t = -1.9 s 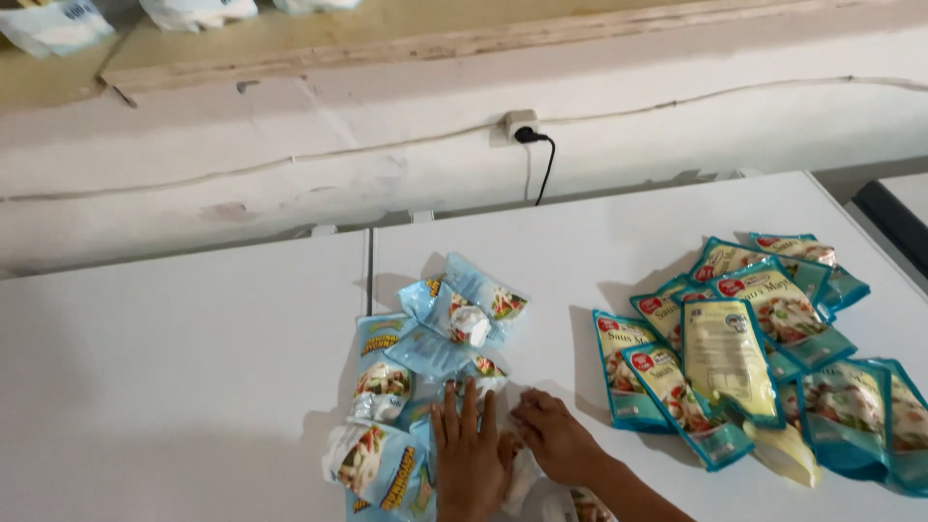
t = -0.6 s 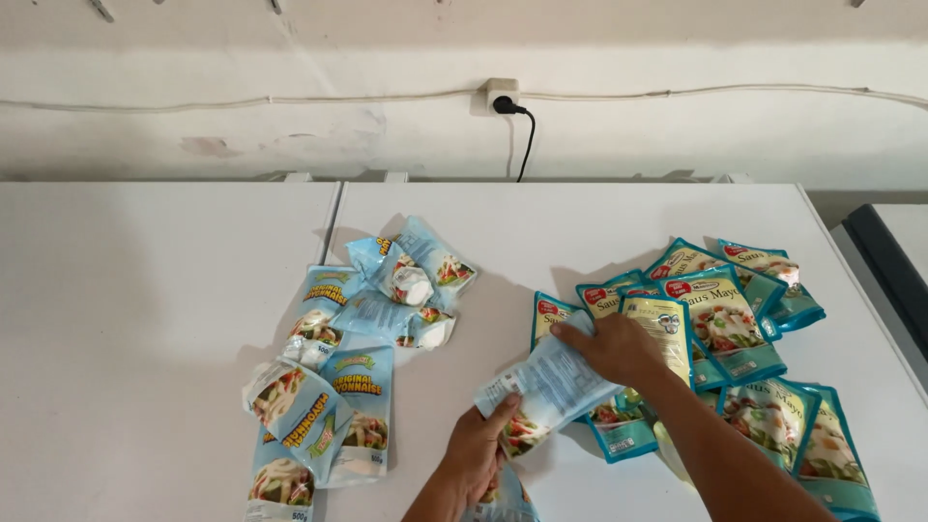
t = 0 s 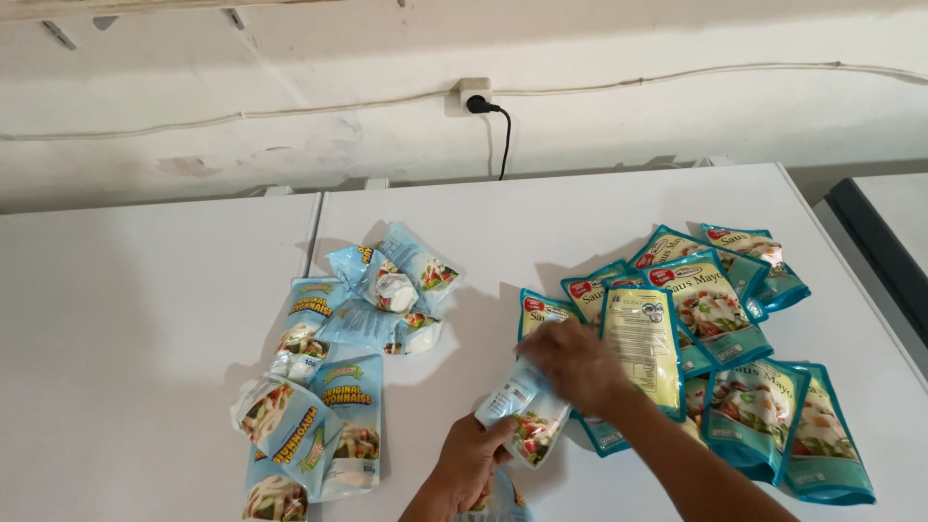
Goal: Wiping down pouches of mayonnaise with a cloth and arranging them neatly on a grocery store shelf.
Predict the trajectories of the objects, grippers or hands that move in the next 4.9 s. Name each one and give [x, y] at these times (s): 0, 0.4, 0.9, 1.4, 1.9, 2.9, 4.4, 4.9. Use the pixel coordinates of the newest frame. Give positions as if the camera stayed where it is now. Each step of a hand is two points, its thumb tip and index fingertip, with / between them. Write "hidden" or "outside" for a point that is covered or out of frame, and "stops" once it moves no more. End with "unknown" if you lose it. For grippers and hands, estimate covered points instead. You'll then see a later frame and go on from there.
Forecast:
light blue mayonnaise pouch: [528, 406] [521, 373] [550, 364] [529, 366] [503, 385] [497, 376] [459, 344] [468, 344]
pink cloth: hidden [567, 332] [592, 365] [614, 395] [506, 339] [500, 315] [503, 323] [473, 343]
left hand: [512, 421]/[515, 415] [512, 389]/[518, 374] [504, 416]/[498, 375] [494, 406]/[483, 372] [473, 383]/[491, 366] [466, 370]/[495, 353] [446, 321]/[453, 298] [416, 326]/[466, 311]
right hand: [549, 363]/[533, 348] [570, 330]/[564, 323] [576, 319]/[568, 316] [596, 339]/[612, 337] [517, 366]/[513, 331] [530, 352]/[520, 323] [492, 342]/[487, 292] [483, 375]/[462, 355]

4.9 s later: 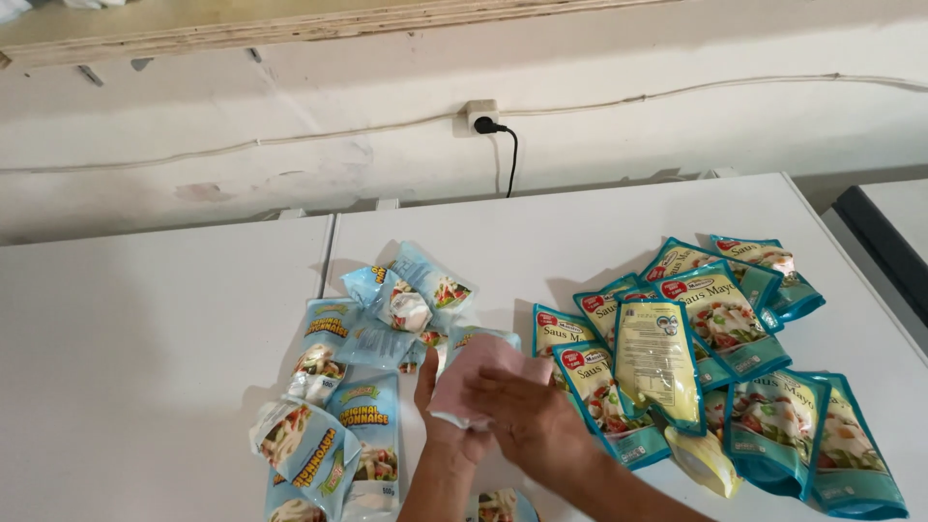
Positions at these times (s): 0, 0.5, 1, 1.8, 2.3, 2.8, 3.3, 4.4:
light blue mayonnaise pouch: [476, 374] [486, 374] [469, 366] [513, 351] [508, 385] [504, 432] [480, 384] [448, 341]
pink cloth: [481, 377] [545, 261] [445, 387] [535, 298] [557, 320] [506, 345] [565, 442] hidden
left hand: [422, 357]/[473, 341] [422, 363]/[469, 347] [426, 369]/[455, 344] [441, 321]/[418, 300] [469, 358]/[502, 336] [465, 357]/[504, 354] [423, 340]/[469, 330] [403, 270]/[432, 287]
right hand: [493, 410]/[471, 390] [573, 273]/[576, 230] [439, 455]/[423, 432] [557, 325]/[525, 313] [586, 310]/[566, 306] [490, 399]/[478, 361] [545, 349]/[534, 343] [482, 306]/[462, 317]

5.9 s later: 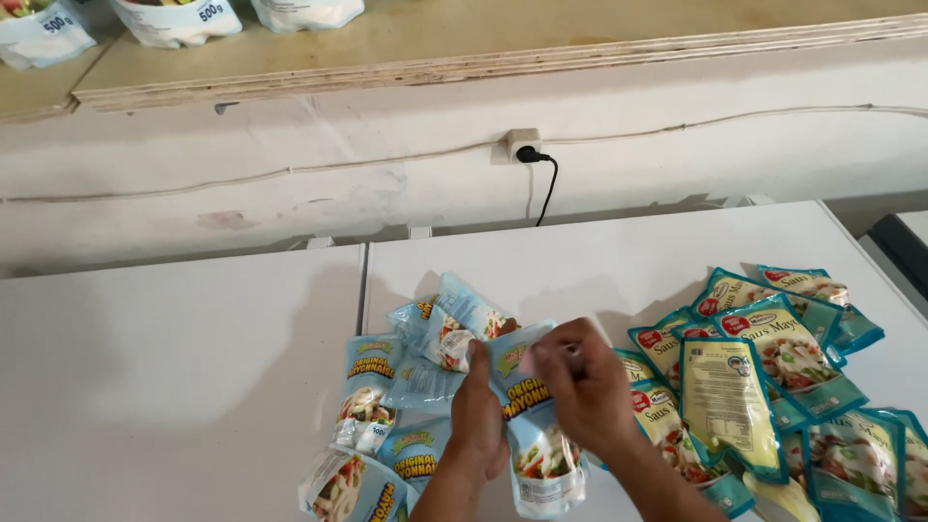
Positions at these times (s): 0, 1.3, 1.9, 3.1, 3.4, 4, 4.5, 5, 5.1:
light blue mayonnaise pouch: [536, 421] [519, 407] [504, 385] [509, 394] [506, 368] [482, 326] [489, 142] outside outside
pink cloth: [554, 358] [564, 324] [544, 327] [555, 330] [577, 360] [569, 276] [612, 88] outside outside
left hand: [474, 345]/[517, 333] [502, 361]/[501, 333] [478, 360]/[485, 341] [464, 332]/[481, 327] [480, 332]/[489, 329] [445, 270]/[428, 279] [378, 13]/[377, 6] outside outside
right hand: [553, 343]/[558, 341] [546, 319]/[549, 321] [527, 326]/[538, 335] [551, 312]/[537, 308] [541, 315]/[542, 327] [548, 262]/[553, 271] outside/[557, 32] outside outside

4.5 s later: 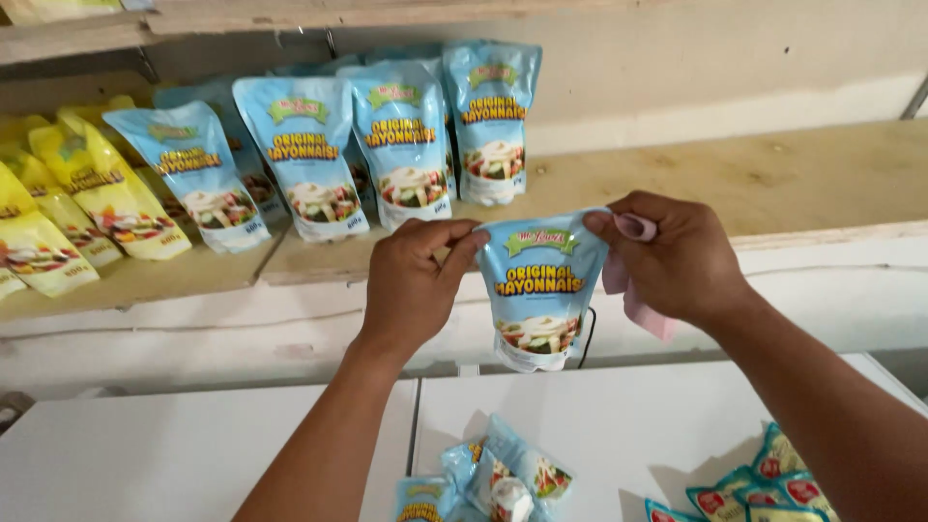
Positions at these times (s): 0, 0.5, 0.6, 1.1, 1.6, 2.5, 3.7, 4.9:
light blue mayonnaise pouch: [539, 290] [491, 139] [487, 140] [470, 152] [472, 148] [467, 148] [604, 243] [604, 243]
pink cloth: [635, 278] [568, 151] [563, 149] [596, 260] [611, 228] [611, 228] hidden outside
left hand: [481, 241]/[479, 234] [433, 60]/[443, 73] [434, 64]/[443, 78] [472, 238]/[435, 209] [463, 229]/[440, 203] [463, 233]/[439, 218] unknown
right hand: [602, 226]/[593, 242] [548, 39]/[538, 64] [544, 49]/[535, 70] [517, 215]/[535, 183] [496, 217]/[508, 196] [514, 230]/[518, 194] outside outside

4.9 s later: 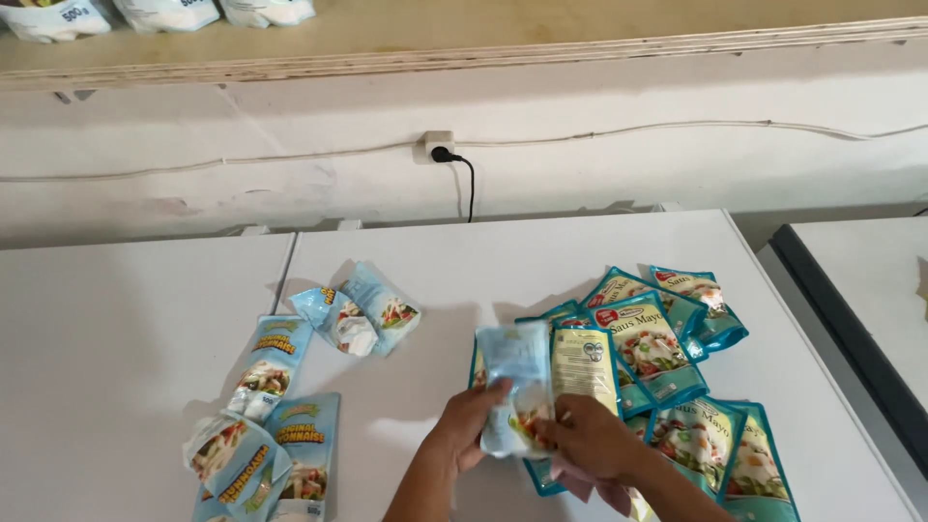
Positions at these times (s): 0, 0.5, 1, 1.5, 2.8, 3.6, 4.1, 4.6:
light blue mayonnaise pouch: [515, 389] [542, 374] [551, 404] [555, 434] [541, 408] [569, 409] [573, 409] [574, 419]
pink cloth: [592, 483] [572, 443] hidden hidden [532, 356] [602, 330] [578, 329] [575, 349]
left hand: [503, 380]/[515, 371] [555, 393]/[537, 378] [535, 395]/[538, 389] [553, 410]/[562, 405] [522, 363]/[546, 347] [503, 368]/[541, 343] [512, 365]/[554, 350] [515, 359]/[553, 347]
right hand: [545, 418]/[552, 422] [553, 369]/[550, 365] [543, 385]/[549, 380] [578, 394]/[585, 393] [552, 349]/[546, 324] [628, 302]/[599, 291] [597, 309]/[572, 306] [573, 346]/[560, 341]

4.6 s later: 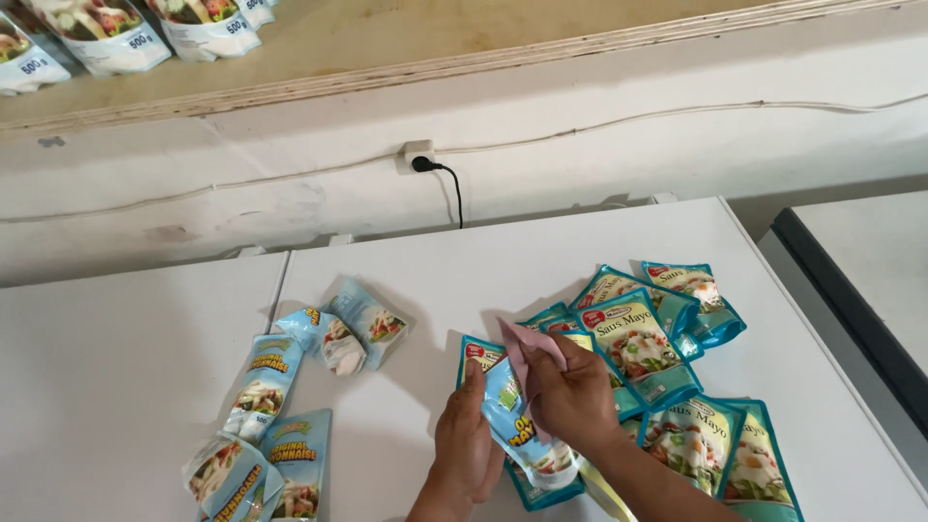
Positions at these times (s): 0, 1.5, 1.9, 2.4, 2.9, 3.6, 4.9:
light blue mayonnaise pouch: [525, 423] [510, 400] [492, 419] [524, 430] [508, 443] [531, 474] [514, 450]
pink cloth: [531, 352] [514, 338] [511, 372] [541, 312] [547, 347] [520, 418] [516, 352]
left hand: [464, 364]/[508, 351] [474, 392]/[518, 369] [461, 379]/[509, 360] [483, 411]/[570, 391] [478, 402]/[532, 390] [498, 439]/[528, 427] [471, 425]/[502, 423]
right hand: [528, 349]/[518, 345] [545, 348]/[534, 303] [533, 390]/[489, 349] [552, 310]/[539, 284] [573, 325]/[557, 344] [524, 415]/[523, 411] [551, 336]/[535, 357]

